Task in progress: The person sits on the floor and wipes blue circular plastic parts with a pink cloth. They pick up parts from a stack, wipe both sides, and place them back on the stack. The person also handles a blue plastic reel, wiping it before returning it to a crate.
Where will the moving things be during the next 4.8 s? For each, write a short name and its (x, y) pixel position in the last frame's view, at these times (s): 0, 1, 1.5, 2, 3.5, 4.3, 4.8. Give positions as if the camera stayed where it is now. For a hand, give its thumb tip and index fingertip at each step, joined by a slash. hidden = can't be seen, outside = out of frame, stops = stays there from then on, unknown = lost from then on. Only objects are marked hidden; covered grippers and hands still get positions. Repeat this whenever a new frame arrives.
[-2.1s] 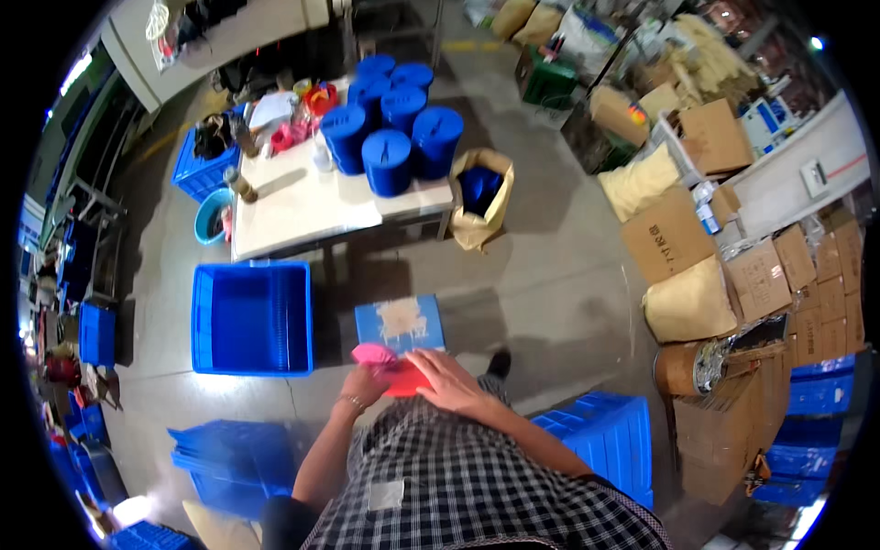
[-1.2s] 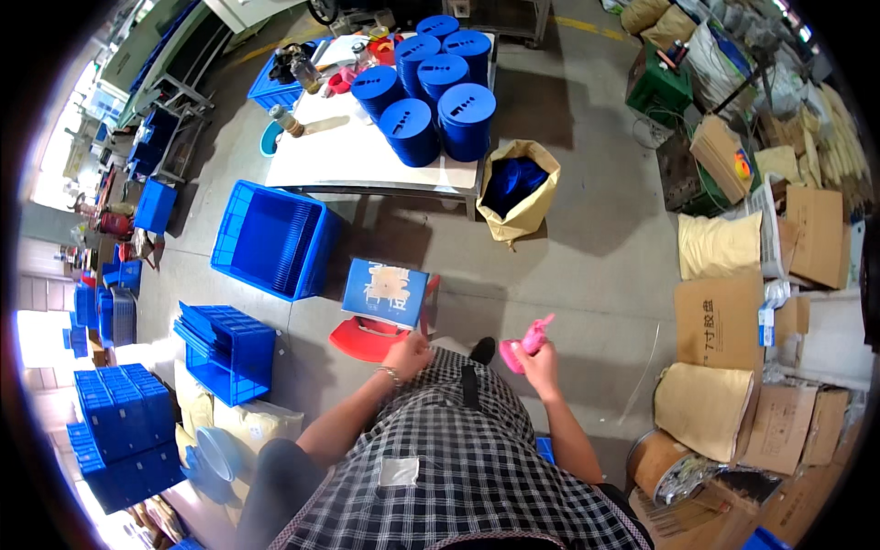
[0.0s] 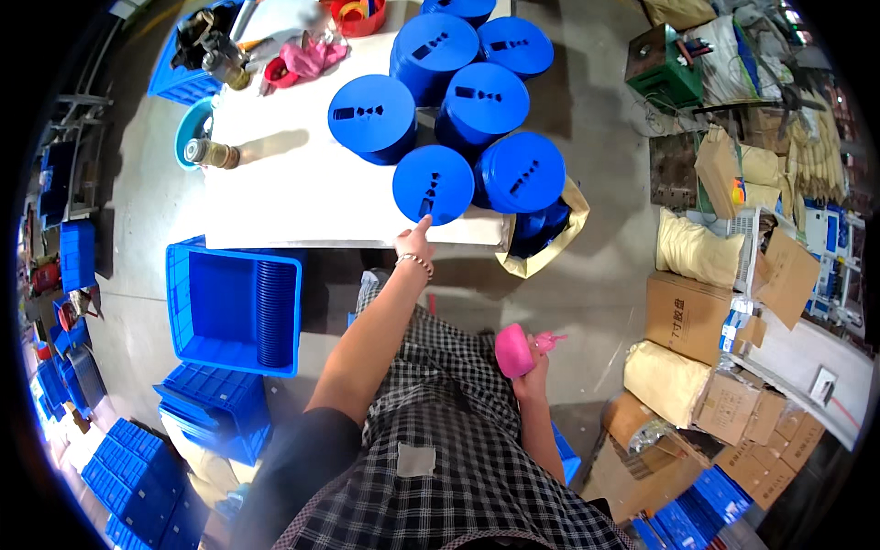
pink cloth wiping pad: (518, 351) (500, 315) (494, 316) (492, 315) (405, 285) (429, 337) (426, 338)
small stack of blue reels: (433, 186) (435, 180) (426, 185) (428, 190) (313, 257) (375, 329) (370, 338)
left hand: (426, 217)/(419, 226) (428, 216)/(429, 224) (411, 210)/(407, 228) (405, 215)/(399, 228) (309, 255)/(309, 243) (365, 315)/(357, 296) (361, 333)/(354, 304)
right hand: (531, 337)/(529, 333) (501, 302)/(499, 303) (494, 304)/(490, 307) (492, 303)/(490, 305) (405, 290)/(394, 289) (438, 329)/(428, 324) (435, 340)/(425, 333)

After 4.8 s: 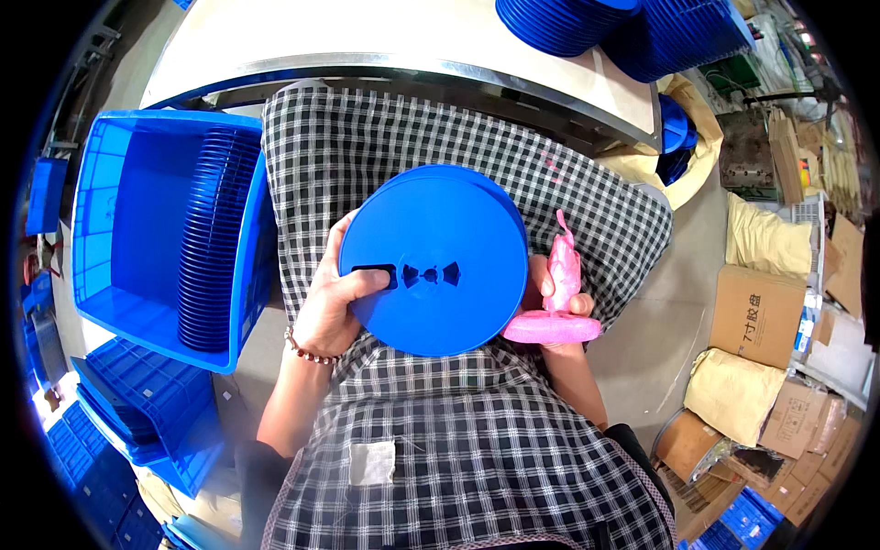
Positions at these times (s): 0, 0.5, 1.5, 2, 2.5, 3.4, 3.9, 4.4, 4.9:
pink cloth wiping pad: (555, 302) (557, 298) (582, 208) (381, 171) (396, 300) (573, 127) (600, 261) (584, 291) (588, 296)
small stack of blue reels: (433, 264) (438, 268) (382, 230) (403, 260) (409, 213) (431, 233) (427, 233) (423, 232) (420, 231)
left hand: (385, 275)/(372, 212) (332, 277)/(384, 218) (299, 292)/(332, 272) (316, 279)/(327, 220) (328, 264)/(341, 217) (348, 273)/(350, 222) stops
right hand: (585, 304)/(551, 292) (582, 293)/(549, 285) (616, 186)/(592, 175) (378, 182)/(384, 149) (398, 302)/(409, 294) (561, 115)/(584, 105) (614, 254)/(574, 192) (594, 313)/(556, 215) (608, 322)/(562, 210)

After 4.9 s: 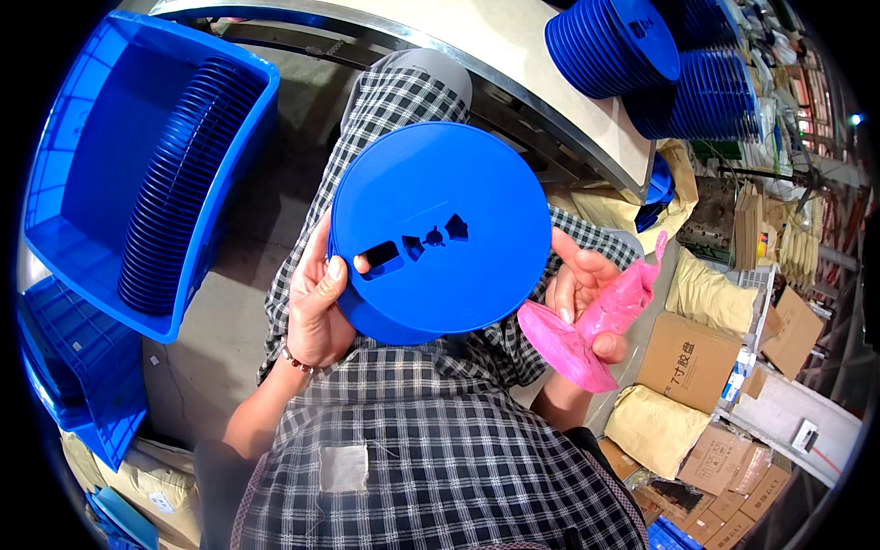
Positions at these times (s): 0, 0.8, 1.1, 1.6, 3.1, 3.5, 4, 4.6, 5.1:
pink cloth wiping pad: (588, 327) (586, 320) (585, 320) (577, 318) (485, 176) (578, 225) (554, 315) (444, 462) (502, 316)
small stack of blue reels: (439, 232) (436, 231) (436, 230) (430, 238) (414, 246) (407, 227) (406, 229) (460, 188) (461, 187)
left hand: (341, 259)/(344, 204) (336, 270)/(338, 205) (332, 268)/(339, 205) (362, 279)/(341, 201) (363, 256)/(329, 220) (354, 249)/(323, 219) (353, 248)/(326, 219) (418, 236)/(395, 179) (434, 219)/(398, 143)
right hand: (601, 353)/(580, 246) (599, 341)/(574, 232) (598, 339)/(573, 233) (591, 332)/(568, 235) (463, 179)/(481, 162) (572, 214)/(592, 212) (555, 308)/(524, 245) (476, 492)/(358, 457) (472, 327)/(512, 265)

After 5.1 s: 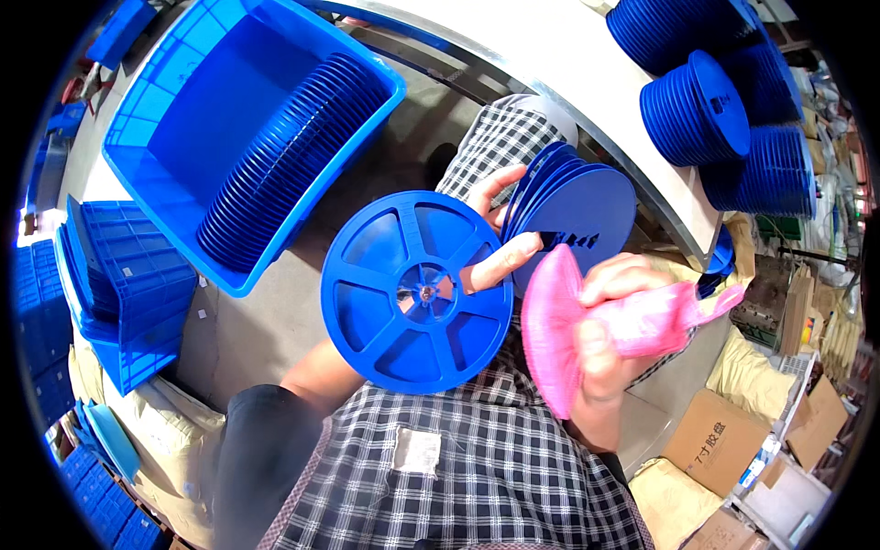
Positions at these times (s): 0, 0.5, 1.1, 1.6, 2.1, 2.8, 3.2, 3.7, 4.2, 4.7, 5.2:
pink cloth wiping pad: (591, 327) (469, 222) (403, 344) (496, 279) (662, 282) (549, 272) (588, 173) (599, 237) (673, 265) (640, 335) (644, 346)
small stack of blue reels: (571, 220) (583, 227) (566, 228) (553, 205) (532, 210) (532, 222) (527, 227) (531, 218) (523, 219) (528, 219) (543, 227)
blue spoked reel: (417, 291) (451, 324) (449, 290) (388, 278) (364, 280) (392, 293) (393, 290) (376, 285) (362, 281) (363, 280) (371, 299)
blue plastic reel: hidden hidden hidden hidden hidden hidden hidden hidden (532, 217) (537, 216) (549, 223)
left hand: (550, 240)/(521, 173) (541, 231)/(518, 186) (511, 203)/(504, 167) (483, 201)/(474, 160) (449, 212)/(452, 167) (461, 219)/(460, 187) (464, 215)/(460, 180) (465, 216)/(457, 183) (435, 210)/(435, 173) (439, 212)/(440, 174) (460, 231)/(452, 185)
right hand: (566, 331)/(605, 288) (440, 240)/(464, 208) (400, 358)/(411, 348) (488, 292)/(508, 278) (646, 258)/(678, 260) (524, 254)/(551, 238) (580, 156)/(607, 144) (581, 223)/(608, 230) (669, 250)/(682, 243) (632, 345)/(632, 255) (643, 353)/(650, 257)

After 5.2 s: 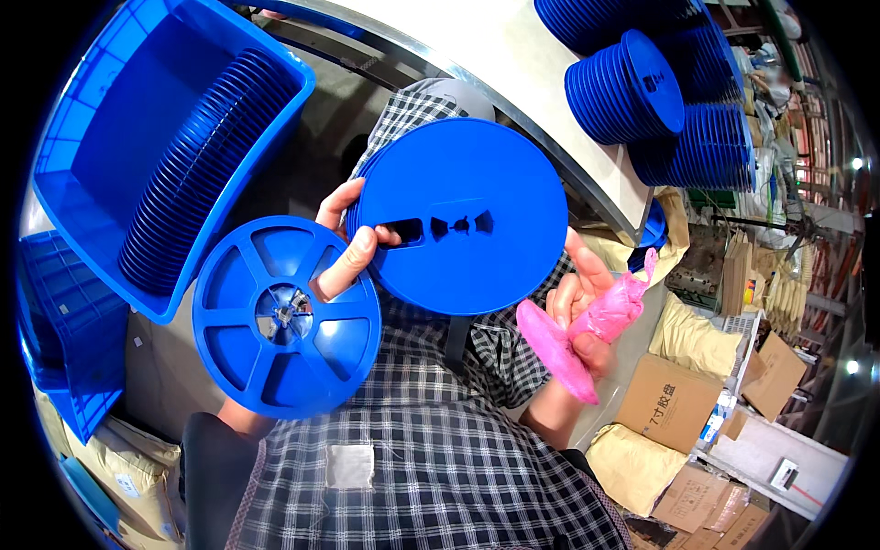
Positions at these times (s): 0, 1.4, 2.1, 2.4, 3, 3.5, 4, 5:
pink cloth wiping pad: (579, 334) (598, 342) (589, 332) (564, 329) (659, 301) (581, 332) (414, 267) (328, 177)
small stack of blue reels: (459, 219) (474, 225) (469, 229) (457, 245) (444, 234) (452, 225) (439, 203) (451, 187)
blue spoked reel: (286, 315) (294, 321) (295, 316) (294, 313) (299, 304) (277, 288) (277, 300) (318, 337)
blue plastic reel: (462, 217) (477, 222) (472, 221) (476, 235) (667, 252) (656, 228) stops
left hand: (370, 231)/(360, 182) (388, 244)/(375, 187) (382, 236)/(379, 195) (375, 236)/(386, 214) (378, 235)/(383, 193) (354, 222)/(356, 177) (342, 214)/(342, 172) (357, 236)/(323, 188)
right hand: (578, 342)/(578, 241) (616, 355)/(610, 254) (596, 347)/(584, 242) (556, 338)/(547, 258) (661, 298)/(670, 285) (592, 326)/(572, 263) (407, 275)/(433, 258) (332, 173)/(346, 152)

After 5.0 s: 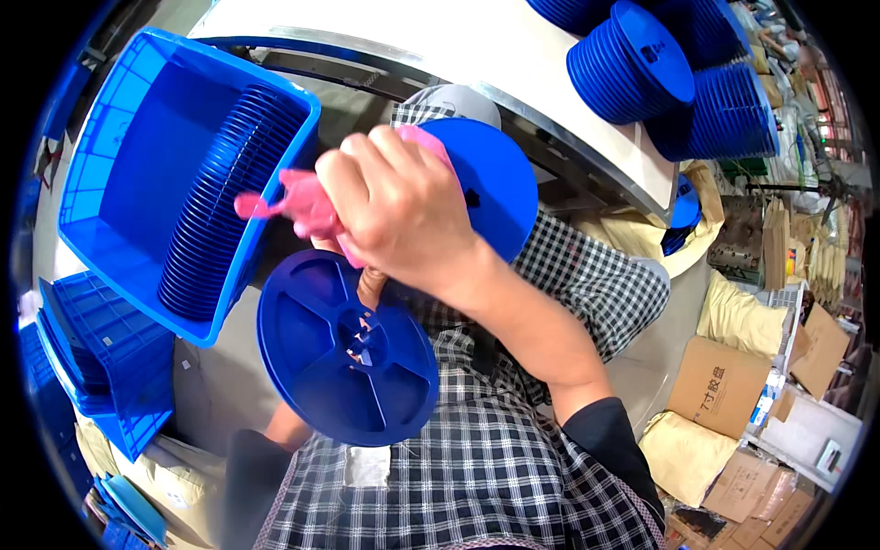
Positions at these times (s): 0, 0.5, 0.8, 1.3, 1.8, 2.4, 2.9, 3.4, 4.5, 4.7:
pink cloth wiping pad: (344, 199) (456, 138) (460, 281) (608, 196) (583, 307) (620, 460) (634, 483) (638, 475) (566, 305) (610, 328)
small stack of blue reels: (467, 195) (445, 225) (457, 223) (458, 206) (456, 211) (454, 210) (453, 209) (453, 209) (468, 225) (443, 222)
blue spoked reel: (351, 345) (341, 329) (345, 315) (320, 303) (304, 297) (302, 298) (303, 299) (303, 300) (315, 314) (327, 317)
blue plastic reel: hidden hidden hidden (461, 201) (457, 207) (455, 207) (455, 206) (454, 206) (471, 227) (536, 232)
left hand: (381, 250)/(346, 207) (389, 234)/(340, 189) (389, 233)/(360, 190) (382, 232)/(363, 182) (370, 234)/(370, 176) (371, 238)/(367, 179) unknown
right hand: (348, 195)/(357, 175) (437, 137)/(463, 114) (447, 266)/(464, 257) (598, 176)/(610, 164) (573, 304)/(566, 235) (732, 490)/(704, 517) (736, 542)/outside (685, 547)/outside (549, 300)/(557, 272) (602, 310)/(613, 280)

